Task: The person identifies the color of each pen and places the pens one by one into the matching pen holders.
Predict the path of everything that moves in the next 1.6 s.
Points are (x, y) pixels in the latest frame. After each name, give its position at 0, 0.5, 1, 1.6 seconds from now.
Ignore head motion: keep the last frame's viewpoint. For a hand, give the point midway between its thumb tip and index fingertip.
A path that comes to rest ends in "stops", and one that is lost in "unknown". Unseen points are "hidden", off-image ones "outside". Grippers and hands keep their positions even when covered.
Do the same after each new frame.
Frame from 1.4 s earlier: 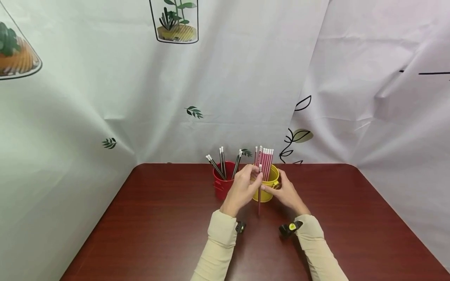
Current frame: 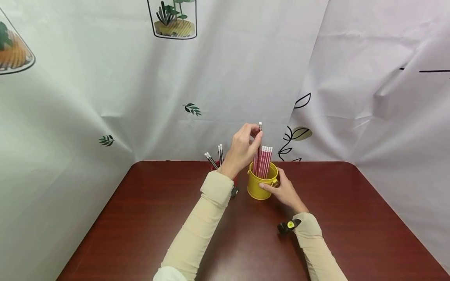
red pencil with white eraser: (259, 148) (260, 157) (258, 166) hidden
left hand: (259, 133) (259, 142) (256, 156) (253, 163)

